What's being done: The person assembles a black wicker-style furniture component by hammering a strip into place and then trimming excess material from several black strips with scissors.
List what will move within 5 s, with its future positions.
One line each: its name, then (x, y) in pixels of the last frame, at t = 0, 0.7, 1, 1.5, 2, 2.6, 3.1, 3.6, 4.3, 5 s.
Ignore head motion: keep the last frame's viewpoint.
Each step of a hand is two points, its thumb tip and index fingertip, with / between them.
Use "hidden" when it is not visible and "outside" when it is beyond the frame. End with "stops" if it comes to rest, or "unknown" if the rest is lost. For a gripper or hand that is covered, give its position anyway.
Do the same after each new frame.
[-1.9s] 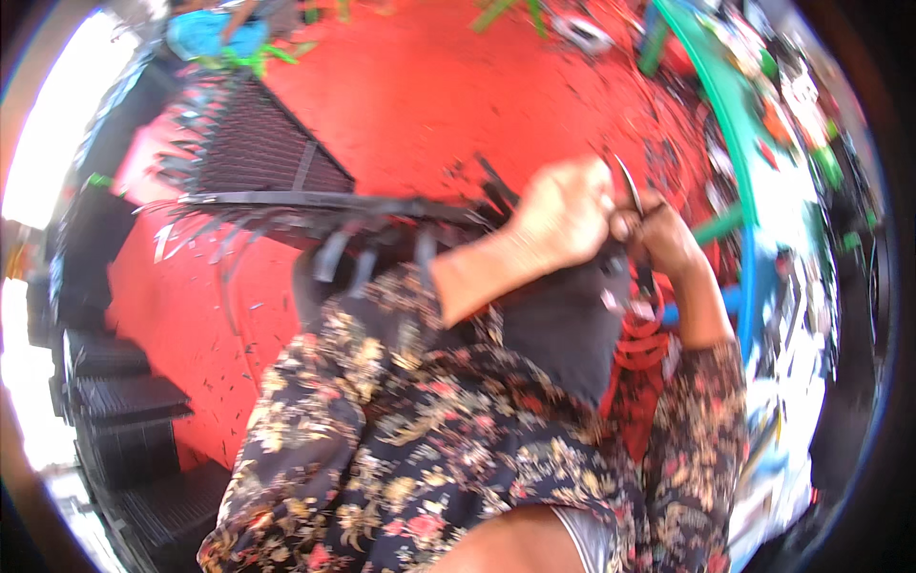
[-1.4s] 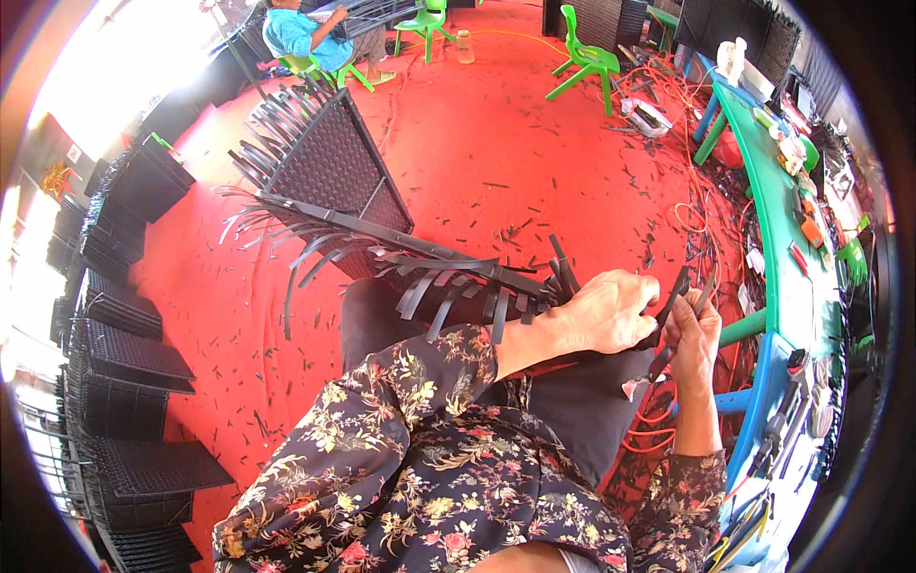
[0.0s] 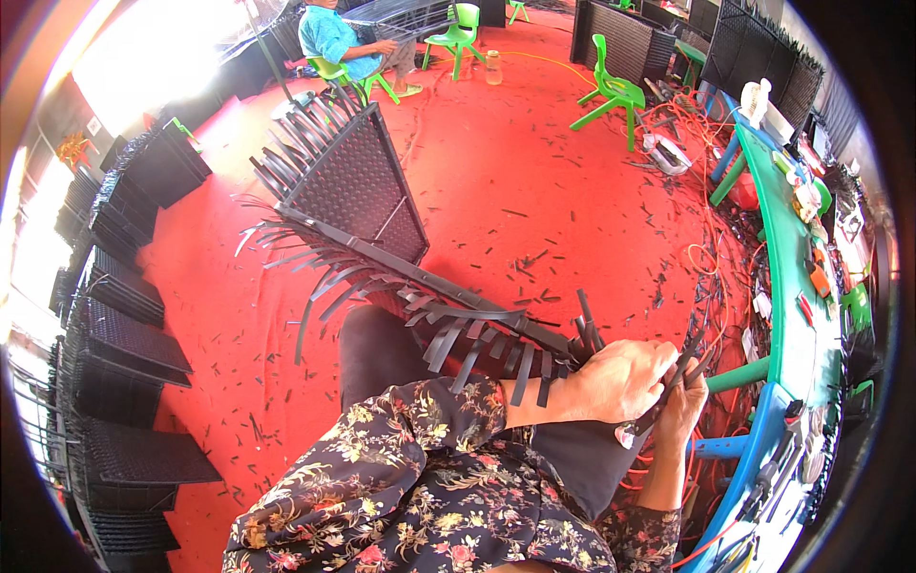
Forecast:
black wicker furniture panel: (408, 279) (425, 286) (440, 299) (452, 299) (448, 296) (437, 290) (433, 288) (434, 285) (422, 283) (430, 287)
left hand: (655, 386)/(660, 366) (611, 530)/(729, 491) outside outside (301, 548)/outside (305, 554)/outside (377, 558)/(625, 512) (494, 556)/(573, 536) (522, 502)/(559, 490) (526, 462)/(546, 453)

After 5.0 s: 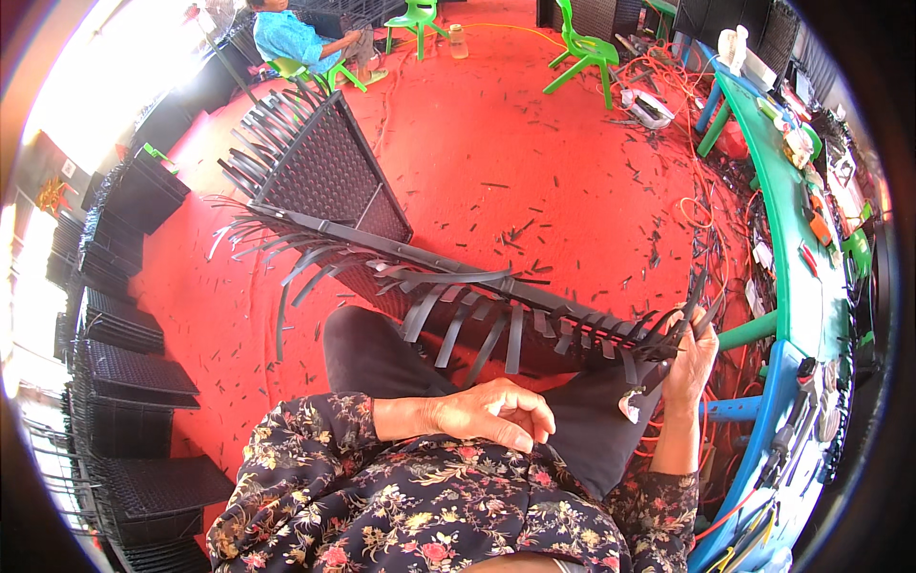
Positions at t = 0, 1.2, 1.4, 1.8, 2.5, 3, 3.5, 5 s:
black wicker furniture panel: (408, 272) (402, 265) (403, 266) (404, 269) (399, 272) (402, 264) (391, 264) (398, 259)
scissors: (697, 327) (697, 327) (699, 324) (702, 330) (705, 329) (696, 177) (478, 93) (528, 195)
left hand: (525, 450)/(548, 436) (483, 399)/(479, 384) (469, 386)/(464, 371) (387, 313)/(379, 297) (382, 308)/(371, 294) (382, 309)/(370, 296) (380, 314)/(374, 299) (379, 305)/(367, 294)
right hand: (682, 312)/(674, 318) (681, 311)/(677, 316) (681, 313)/(678, 315) (684, 316)/(684, 318) (690, 320)/(690, 322) (674, 179)/(667, 162) (484, 105)/(467, 70) (542, 199)/(493, 119)

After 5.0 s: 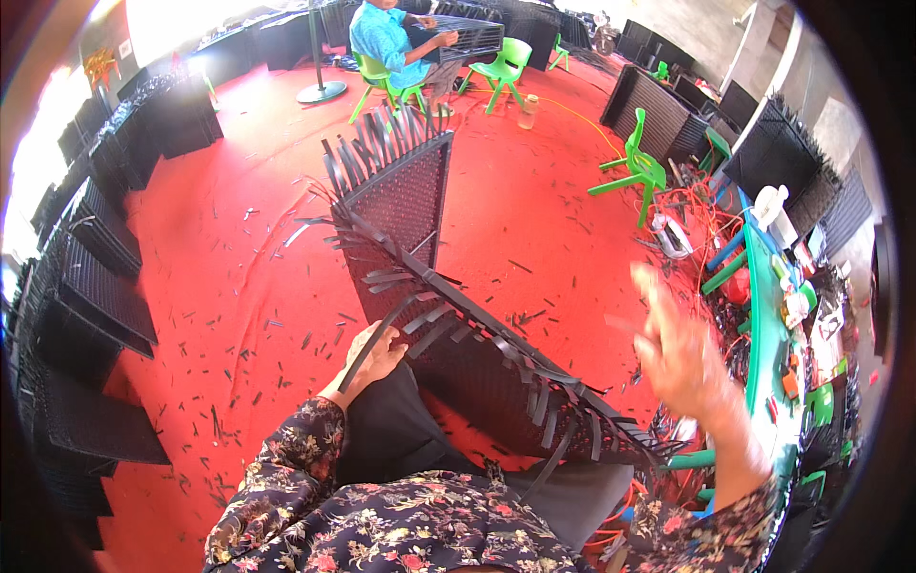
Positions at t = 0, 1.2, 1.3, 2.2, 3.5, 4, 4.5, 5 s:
black wicker furniture panel: (437, 312) (420, 319) (412, 320) (445, 313) (443, 324) (443, 324) (445, 326) (441, 318)
scissors: (637, 337) (640, 261) (632, 252) (647, 449) (647, 445) stops
right hand: (642, 341)/(639, 269) (647, 270)/(637, 246) (641, 270)/(629, 246) (652, 455)/(648, 431) (643, 454)/(645, 433) (642, 455)/(644, 435) (641, 455)/(644, 436) (647, 450)/(651, 429)

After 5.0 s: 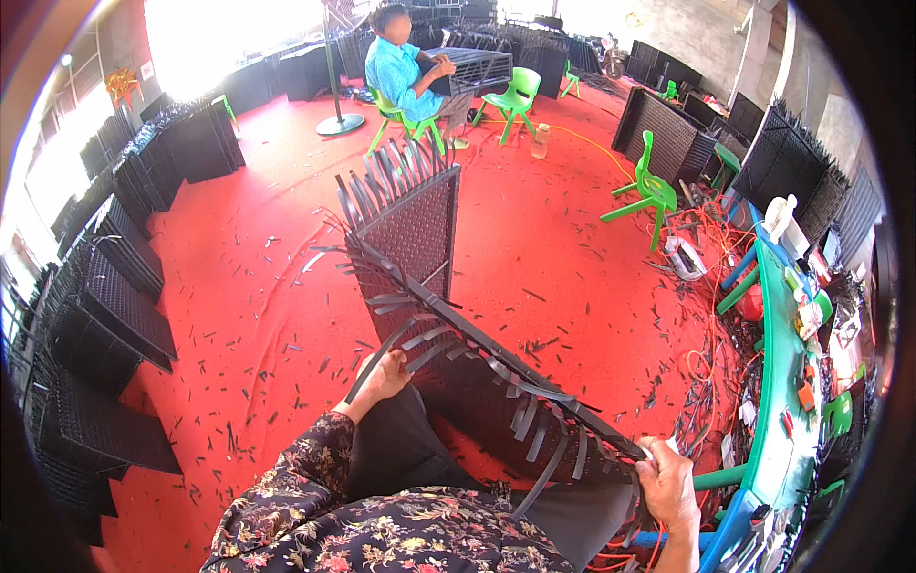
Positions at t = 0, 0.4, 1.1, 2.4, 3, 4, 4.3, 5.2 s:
black wicker furniture panel: (447, 341) (436, 343) (448, 343) (449, 346) (446, 341) (441, 339) (443, 337) (427, 328)
scissors: (647, 456) (584, 262) (663, 455) (663, 459) (663, 453) (664, 449) (665, 448) hidden
left hand: (412, 372)/(402, 367) (411, 375)/(400, 363) (410, 371)/(402, 359) (406, 371)/(395, 365) (406, 370)/(398, 359) (408, 372)/(399, 363) (408, 370)/(400, 358) (384, 405)/(372, 396)
right hand: (645, 464)/(648, 443) (600, 258)/(583, 206) (654, 455)/(657, 433) (649, 457)/(659, 436) (650, 456)/(660, 433) (650, 457)/(660, 434) (652, 457)/(662, 434) (457, 394)/(452, 384)

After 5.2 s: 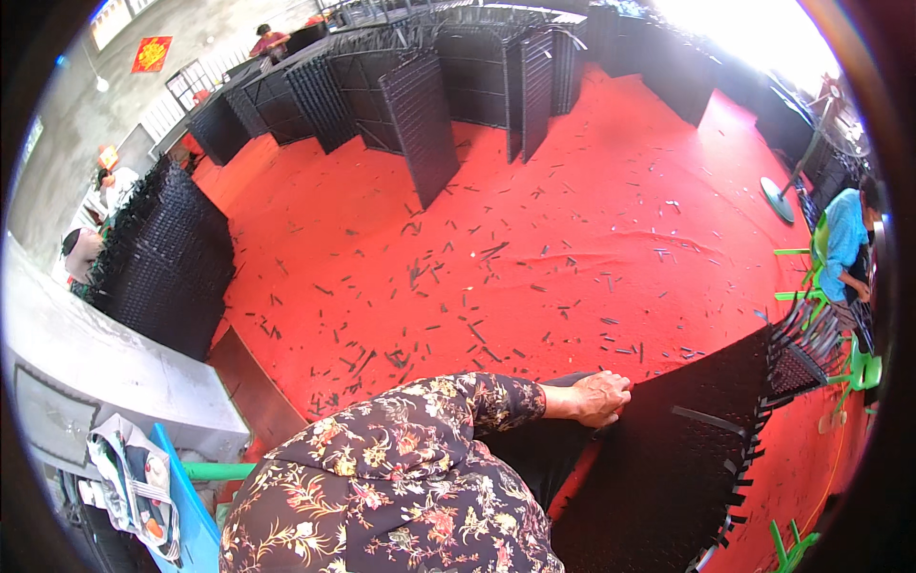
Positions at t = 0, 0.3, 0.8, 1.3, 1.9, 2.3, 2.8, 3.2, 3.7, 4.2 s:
black wicker furniture panel: (701, 437) (697, 431) (693, 433) (697, 429) (691, 459) (696, 446) (719, 469) (732, 516) (707, 488) (692, 474)
left hand: (615, 417)/(620, 403) (617, 422)/(621, 408) (618, 422)/(621, 408) (620, 422)/(623, 409) (613, 430)/(616, 420) (604, 426)/(611, 415) (602, 441)/(613, 428) (613, 451)/(622, 442) (645, 464)/(651, 456) (646, 449)/(652, 440)
right hand: (649, 490)/(654, 479) (634, 485)/(639, 475) (634, 491)/(641, 482) (637, 499)/(644, 490) outside outside outside outside outside outside

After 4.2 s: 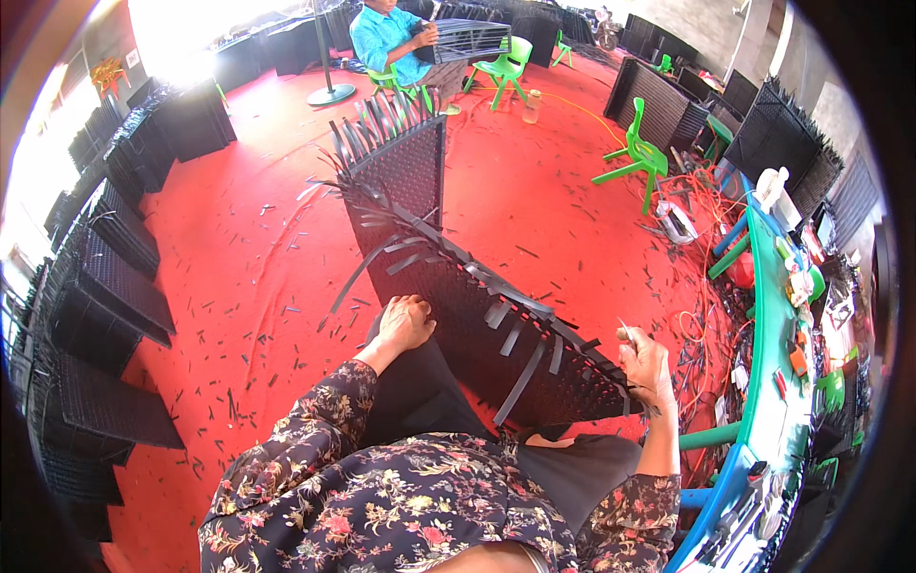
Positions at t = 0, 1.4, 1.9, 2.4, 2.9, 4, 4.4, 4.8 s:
black wicker furniture panel: (451, 286) (471, 290) (478, 295) (499, 297) (500, 296) (485, 293) stops
scissors: (630, 341) (669, 331) (745, 495) hidden hidden hidden hidden hidden
left hand: (432, 323)/(426, 314) (449, 324)/(441, 316) (423, 317)/(424, 309) (512, 407)/(519, 401) (618, 381)/(633, 372) (612, 379)/(614, 366) (609, 380)/(620, 367) (600, 377)/(615, 368)
right hand: (625, 348)/(622, 336) (660, 331)/(657, 318) (736, 494)/(737, 494) (711, 469)/(720, 460) (639, 351)/(652, 334) (634, 352)/(629, 355) (634, 351)/(631, 353) (626, 378)/(639, 361)

